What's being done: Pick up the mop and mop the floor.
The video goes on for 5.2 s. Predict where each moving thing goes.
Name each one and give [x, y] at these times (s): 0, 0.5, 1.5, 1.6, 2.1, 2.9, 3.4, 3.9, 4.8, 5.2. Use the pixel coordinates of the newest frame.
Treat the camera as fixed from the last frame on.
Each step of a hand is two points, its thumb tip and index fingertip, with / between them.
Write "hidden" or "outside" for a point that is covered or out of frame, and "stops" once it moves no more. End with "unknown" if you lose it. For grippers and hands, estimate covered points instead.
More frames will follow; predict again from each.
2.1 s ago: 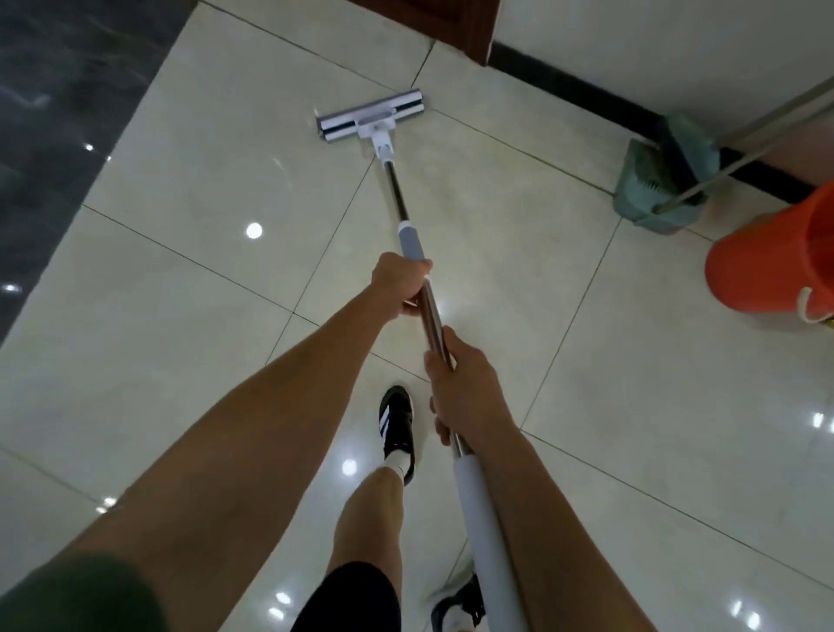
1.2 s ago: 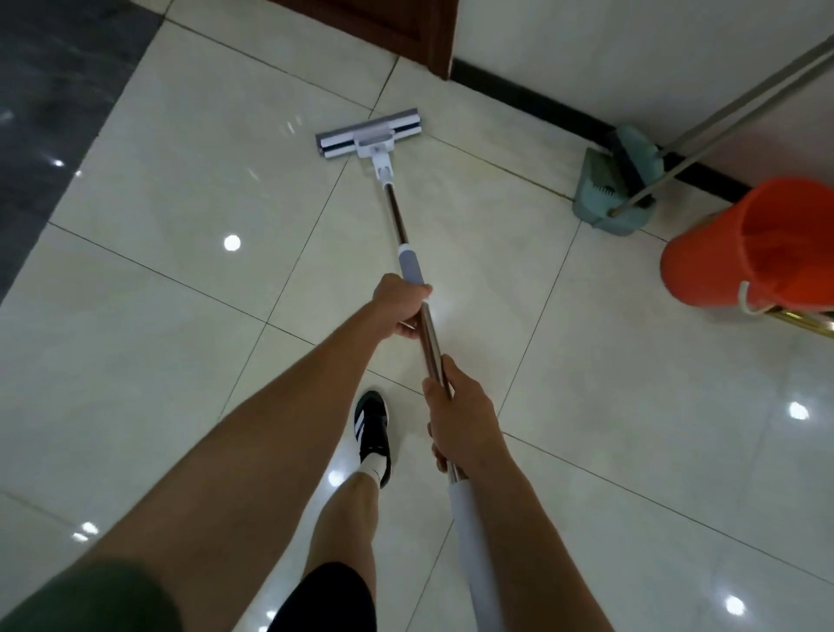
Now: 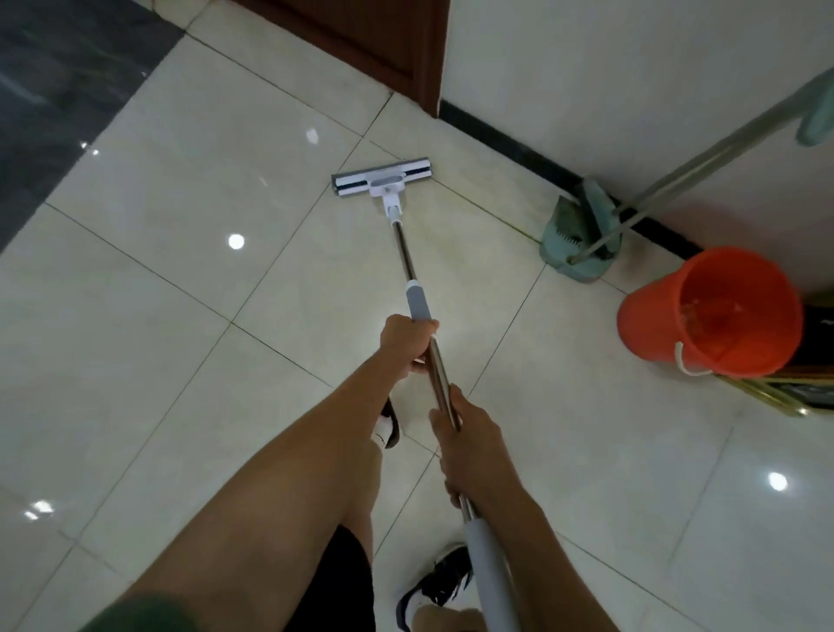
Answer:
white and steel sponge mop: [429, 339] [399, 206] [309, 341] [267, 373] [137, 489] [323, 318] [318, 308] [170, 440] [438, 288] [489, 238]
left hand: [438, 326]/[429, 336] [415, 206]/[405, 222] [319, 324]/[325, 342] [277, 353]/[287, 370] [149, 464]/[178, 473] [317, 315]/[335, 328] [312, 311]/[328, 321] [174, 431]/[191, 437] [424, 281]/[430, 303] [472, 234]/[470, 259]
right hand: [435, 404]/[433, 403] [405, 273]/[412, 237] [394, 382]/[357, 369] [349, 401]/[298, 383] [186, 484]/[147, 490] [372, 275]/[352, 281] [358, 263]/[333, 268] [193, 423]/[191, 415] [512, 271]/[486, 269] [572, 225]/[545, 225]

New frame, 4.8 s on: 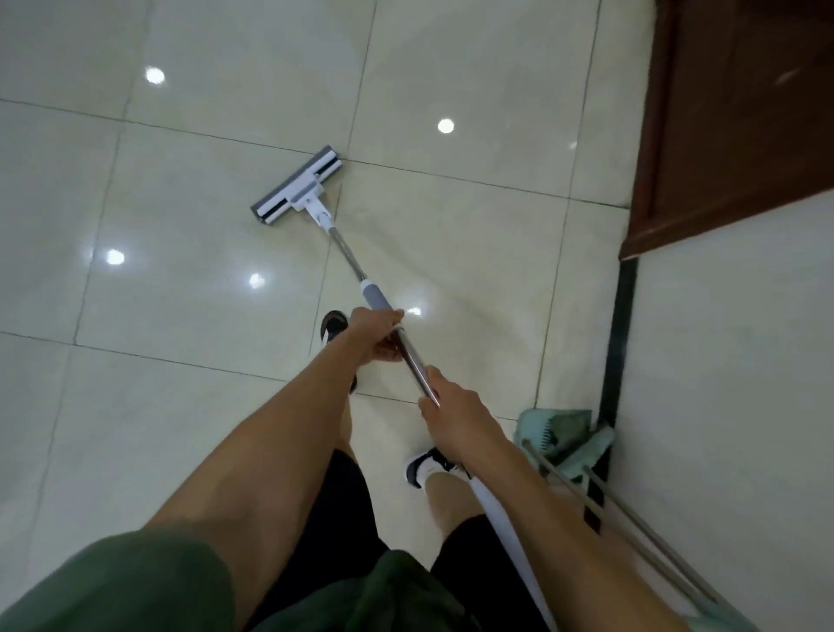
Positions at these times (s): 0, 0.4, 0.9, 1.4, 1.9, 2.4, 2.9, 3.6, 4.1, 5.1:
white and steel sponge mop: [397, 332] [458, 361] [360, 265] [313, 248] [321, 459] [341, 553] [413, 351] [349, 367] [239, 492] [412, 383]
left hand: [406, 317]/[393, 330] [464, 344]/[445, 351] [374, 258]/[362, 268] [334, 242]/[321, 251] [349, 436]/[334, 429] [364, 533]/[352, 518] [434, 341]/[420, 335] [374, 359]/[365, 352] [273, 477]/[270, 463] [432, 376]/[424, 368]
right hand: [424, 393]/[424, 369] [483, 433]/[482, 408] [364, 317]/[373, 293] [301, 300]/[310, 294] [287, 545]/[296, 539] outside/[305, 631] [373, 403]/[370, 405] [293, 411]/[286, 413] [141, 549]/[136, 541] [359, 407]/[357, 402]

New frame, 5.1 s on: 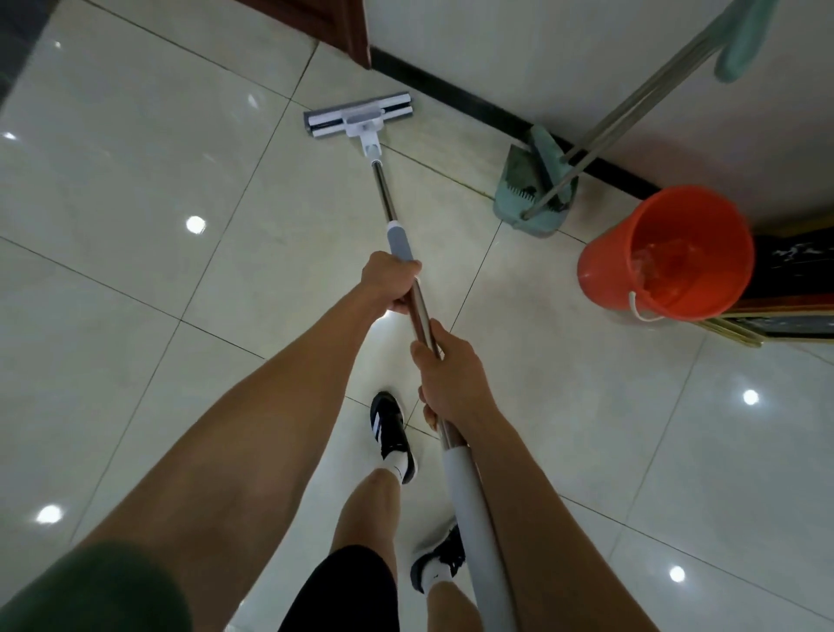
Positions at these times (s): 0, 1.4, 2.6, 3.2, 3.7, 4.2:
white and steel sponge mop: [413, 287] [483, 435] [358, 410] [475, 620] outside [292, 620]
left hand: [416, 269]/[406, 276] [482, 409]/[467, 410] [364, 386]/[359, 392] [466, 569]/[459, 570] outside [292, 575]/[308, 575]
right hand: [417, 343]/[413, 345] [541, 550]/[517, 485] [411, 502]/[397, 478] outside outside outside/[327, 622]

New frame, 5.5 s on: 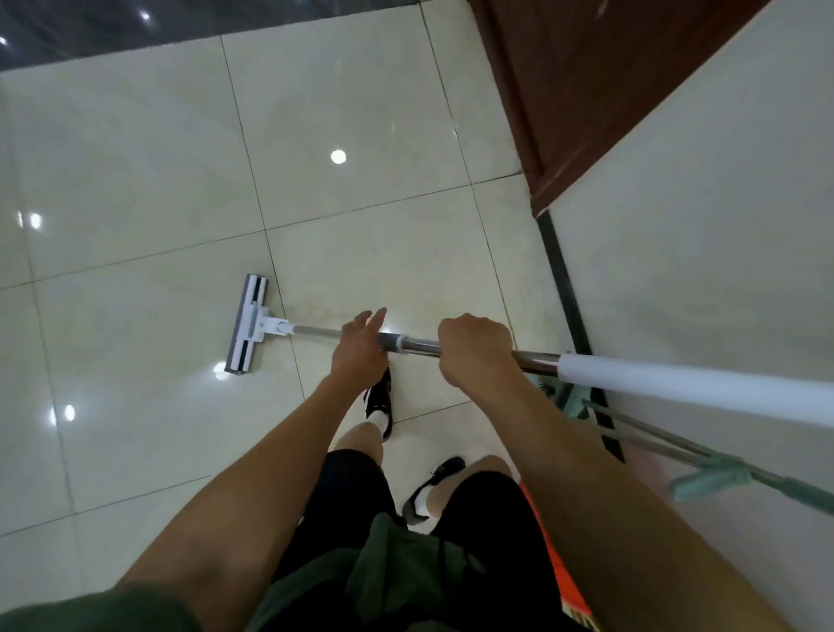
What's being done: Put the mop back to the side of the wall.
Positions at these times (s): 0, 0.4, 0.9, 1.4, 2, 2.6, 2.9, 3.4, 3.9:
white and steel sponge mop: [399, 343] [419, 291] [511, 249] [516, 240] [657, 212] [799, 201] [826, 192] [826, 172] outside
left hand: [380, 352]/[381, 316] [404, 301]/[409, 288] [493, 262]/[491, 258] [499, 254]/[497, 245] [634, 231]/[621, 218] [755, 224]/[743, 216] [803, 201]/[787, 203] [804, 183]/[790, 162] [806, 181]/[786, 164]
right hand: [456, 357]/[450, 344] [480, 280]/[476, 277] [589, 243]/[582, 224] [624, 193]/[625, 198] [821, 150]/[833, 152] outside outside outside outside

